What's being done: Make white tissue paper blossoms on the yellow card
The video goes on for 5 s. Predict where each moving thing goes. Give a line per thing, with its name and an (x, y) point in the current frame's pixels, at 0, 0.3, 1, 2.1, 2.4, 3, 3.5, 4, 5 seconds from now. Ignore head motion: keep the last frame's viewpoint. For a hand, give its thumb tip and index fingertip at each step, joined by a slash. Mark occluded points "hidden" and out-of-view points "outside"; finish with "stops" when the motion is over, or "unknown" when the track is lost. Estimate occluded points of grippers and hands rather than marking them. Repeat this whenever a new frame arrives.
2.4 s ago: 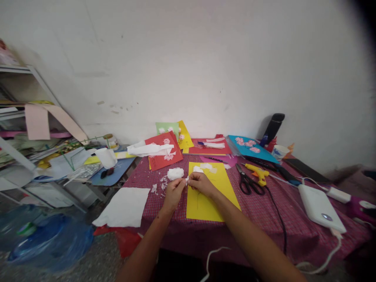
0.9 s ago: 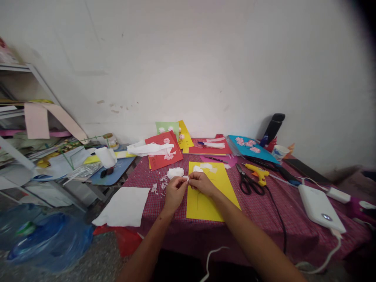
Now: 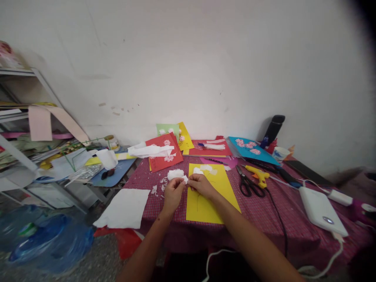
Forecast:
left hand: (185, 182)/(185, 181) (184, 181)/(185, 181) (186, 184)/(185, 178) (186, 184)/(186, 178) (185, 184)/(186, 179) (187, 184)/(190, 185) (187, 184)/(190, 185) (187, 184)/(190, 187) (187, 184)/(190, 188)

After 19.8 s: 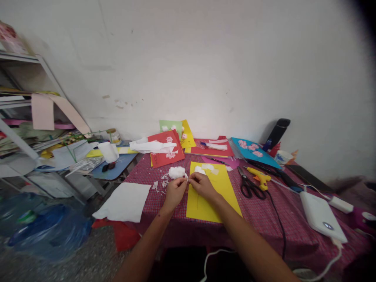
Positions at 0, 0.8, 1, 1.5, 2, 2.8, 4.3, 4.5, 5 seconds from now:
right hand: (191, 180)/(190, 183) (190, 182)/(189, 183) (190, 182)/(190, 184) (190, 182)/(189, 182) (191, 181)/(191, 183) (191, 181)/(190, 183) (195, 174)/(195, 176) (193, 175)/(195, 176) (191, 177)/(191, 178)

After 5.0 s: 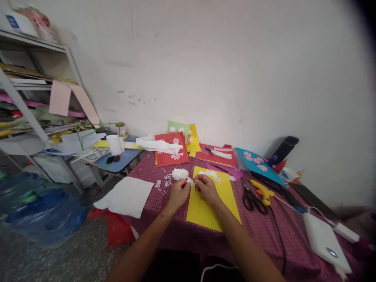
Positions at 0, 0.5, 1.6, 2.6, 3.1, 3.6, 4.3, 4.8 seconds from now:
small white tissue paper piece: (190, 181) (192, 181) (183, 174) (195, 180) (195, 182) (193, 170) (201, 175) (201, 175)
left hand: (190, 184)/(189, 189) (190, 184)/(190, 190) (178, 177)/(179, 180) (193, 185)/(195, 186) (193, 184)/(192, 191) (198, 192)/(194, 199) (198, 194)/(195, 201) (200, 188)/(200, 191)
right hand: (195, 180)/(195, 181) (196, 178)/(196, 182) (186, 167)/(187, 167) (198, 181)/(199, 186) (198, 181)/(199, 189) (195, 172)/(197, 177) (206, 179)/(206, 177) (209, 174)/(209, 178)

